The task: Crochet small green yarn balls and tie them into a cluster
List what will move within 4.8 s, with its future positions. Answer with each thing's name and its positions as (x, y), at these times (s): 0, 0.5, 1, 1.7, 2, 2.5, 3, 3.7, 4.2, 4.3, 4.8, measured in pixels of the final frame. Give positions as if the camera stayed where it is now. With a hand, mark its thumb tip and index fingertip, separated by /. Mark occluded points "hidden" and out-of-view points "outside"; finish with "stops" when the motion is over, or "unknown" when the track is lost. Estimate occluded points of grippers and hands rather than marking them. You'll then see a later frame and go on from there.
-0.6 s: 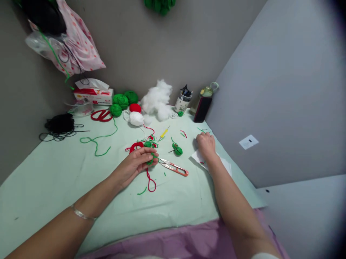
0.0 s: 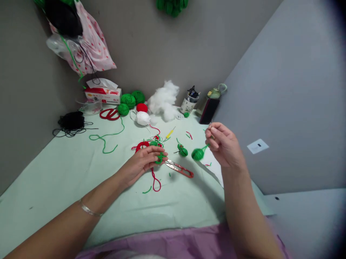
small green yarn ball with tail: (198, 154) (167, 176) (170, 170) (170, 168) (169, 167) (167, 165) (166, 163) (165, 163) (165, 155) (166, 156) (169, 153)
green crocheted piece: (160, 158) (155, 151) (149, 149) (164, 158) (165, 155) (167, 154) (167, 155) (166, 155) (164, 157) (164, 158) (163, 153)
left hand: (161, 156)/(164, 151) (157, 150)/(157, 144) (151, 146)/(150, 142) (163, 160)/(161, 163) (161, 156)/(161, 160) (161, 156)/(163, 157) (163, 162)/(161, 161) (162, 160)/(161, 162) (163, 160)/(162, 164) (163, 160)/(161, 163) (161, 156)/(159, 159)
right hand: (208, 129)/(208, 130) (163, 157)/(164, 160) (167, 155)/(167, 158) (166, 154)/(166, 156) (168, 151)/(169, 152) (170, 150)/(170, 151) (170, 149)/(171, 150) (170, 150)/(170, 151) (172, 154)/(172, 155) (172, 156)/(172, 157) (174, 149)/(175, 150)

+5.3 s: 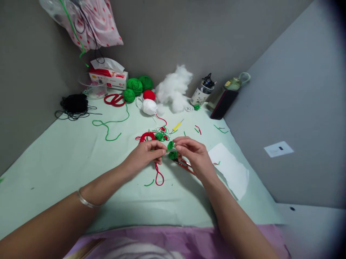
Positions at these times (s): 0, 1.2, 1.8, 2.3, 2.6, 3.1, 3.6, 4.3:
small green yarn ball with tail: (173, 155) (174, 156) (172, 157) (174, 159) (163, 170) stops
green crocheted piece: (170, 146) (169, 151) (166, 149) (169, 151) (154, 136) (153, 137) (160, 143) (164, 149)
red-handled thread snips: (184, 165) (184, 165) (184, 165) (184, 165) (183, 159) (182, 152) (180, 148) (177, 150)
left hand: (168, 152)/(166, 152) (171, 155)/(166, 148) (168, 146)/(163, 153) (168, 150)/(166, 154) (158, 139)/(156, 142) (158, 140)/(158, 141) (164, 145)/(163, 149) (168, 148)/(166, 154)
right hand: (175, 146)/(175, 147) (173, 147)/(174, 152) (174, 148)/(176, 151) (177, 146)/(178, 150) (173, 157)/(169, 153) (186, 156)/(185, 160) (174, 151)/(173, 144) (176, 153)/(171, 148)

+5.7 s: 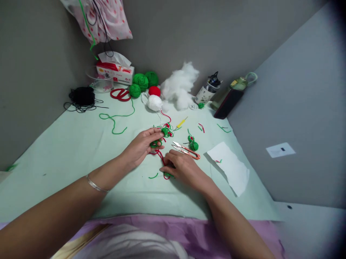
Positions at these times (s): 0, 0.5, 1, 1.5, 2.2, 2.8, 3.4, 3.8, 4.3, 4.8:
small green yarn ball with tail: (168, 172) (176, 165) (179, 155) (181, 154) (184, 149) (186, 149) (184, 146) (183, 146) (179, 150) (172, 153)
green crocheted piece: (164, 133) (164, 133) (177, 149) (182, 145) (179, 148) (164, 149) (162, 147) (161, 147) (159, 146) (175, 145)
left hand: (166, 134)/(163, 134) (168, 136)/(163, 138) (178, 152)/(175, 152) (178, 151)/(178, 150) (180, 155)/(180, 155) (179, 152)/(178, 152) (176, 148)/(177, 150) (176, 147)/(177, 149) (174, 146)/(175, 147) (174, 146)/(175, 147)
right hand: (163, 167)/(165, 168) (177, 153)/(174, 149) (180, 143)/(180, 147) (184, 140)/(183, 144) (180, 144)/(177, 148) (189, 139)/(187, 130) (187, 140)/(185, 137) (188, 139)/(188, 140) (192, 137)/(192, 139) (182, 143)/(182, 145)

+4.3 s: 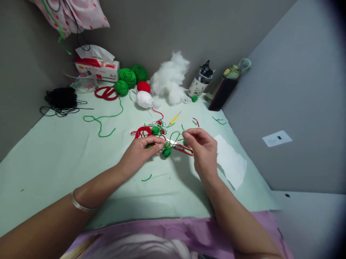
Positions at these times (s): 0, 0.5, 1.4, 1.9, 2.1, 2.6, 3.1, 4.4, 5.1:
small green yarn ball with tail: (167, 152) (159, 155) (157, 159) (159, 157) (162, 157) (164, 159) (173, 153) (170, 160) (170, 163)
green crocheted piece: (149, 147) (166, 145) (165, 145) (165, 144) (168, 140) (169, 142) (155, 162) stops
left hand: (165, 145)/(167, 146) (165, 146)/(166, 147) (165, 146)/(164, 147) (167, 146)/(162, 148) (169, 148)/(165, 149) (170, 147)/(163, 150) (171, 154)/(168, 157) (167, 154)/(162, 156) (167, 154)/(163, 159)
right hand: (183, 135)/(184, 136) (172, 142)/(173, 144) (172, 145)/(167, 146) (175, 148)/(166, 149) (176, 150)/(166, 150) (172, 150)/(170, 152) (171, 144)/(163, 142) (173, 144)/(174, 148) (181, 136)/(181, 136)

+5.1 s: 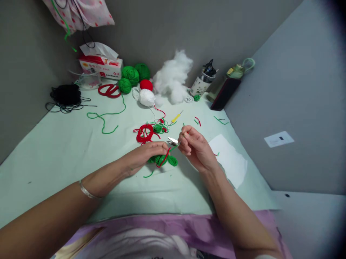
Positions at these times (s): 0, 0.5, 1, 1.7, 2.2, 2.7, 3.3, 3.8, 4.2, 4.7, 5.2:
small green yarn ball with tail: (172, 160) (167, 143) (188, 133) (177, 141) (169, 141) (161, 137) (170, 150) (171, 154) (159, 145) (157, 140) (155, 142)
green crocheted piece: (157, 160) (155, 148) (197, 130) (164, 142) (179, 140) (161, 154) (169, 155) (173, 160) (161, 156) (161, 150) (162, 148)
left hand: (169, 152)/(165, 156) (165, 138)/(166, 142) (131, 109)/(132, 106) (169, 145)/(171, 142) (170, 143)/(164, 133) (167, 140)/(166, 138) (147, 142)/(152, 130) (174, 155)/(174, 148) (160, 137)/(166, 141) (163, 141)/(163, 142) (162, 140)/(160, 142)
right hand: (183, 134)/(183, 134) (171, 145)/(173, 148) (201, 126)/(200, 131) (181, 137)/(179, 144) (181, 137)/(180, 143) (179, 137)/(178, 134) (191, 134)/(187, 134) (189, 133)/(186, 131) (173, 144)/(169, 140) (178, 136)/(178, 140) (190, 128)/(191, 117)

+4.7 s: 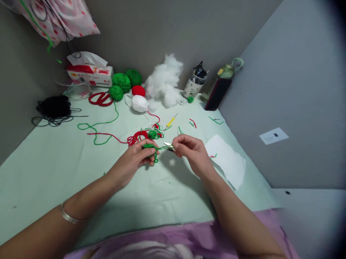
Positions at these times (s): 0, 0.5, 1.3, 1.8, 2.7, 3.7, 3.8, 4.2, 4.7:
small green yarn ball with tail: (151, 149) (149, 150) (147, 148) (153, 151) (155, 146) (157, 148) stops
green crocheted piece: (156, 158) (156, 156) (153, 158) (158, 159) (161, 153) (156, 161) (161, 154) (162, 156) (164, 152)
left hand: (157, 149)/(157, 149) (157, 148)/(154, 150) (157, 148)/(155, 149) (160, 147)/(156, 150) (154, 142)/(156, 147) (155, 142)/(159, 145) (155, 142)/(159, 140) (157, 146)/(160, 144) (157, 146)/(159, 143)
right hand: (173, 143)/(173, 147) (183, 134)/(184, 122) (184, 134)/(184, 135) (162, 153)/(161, 154) (168, 150)/(162, 151) (164, 153)/(162, 156) (165, 151)/(163, 153) (166, 151)/(167, 153) (168, 151)/(166, 153)

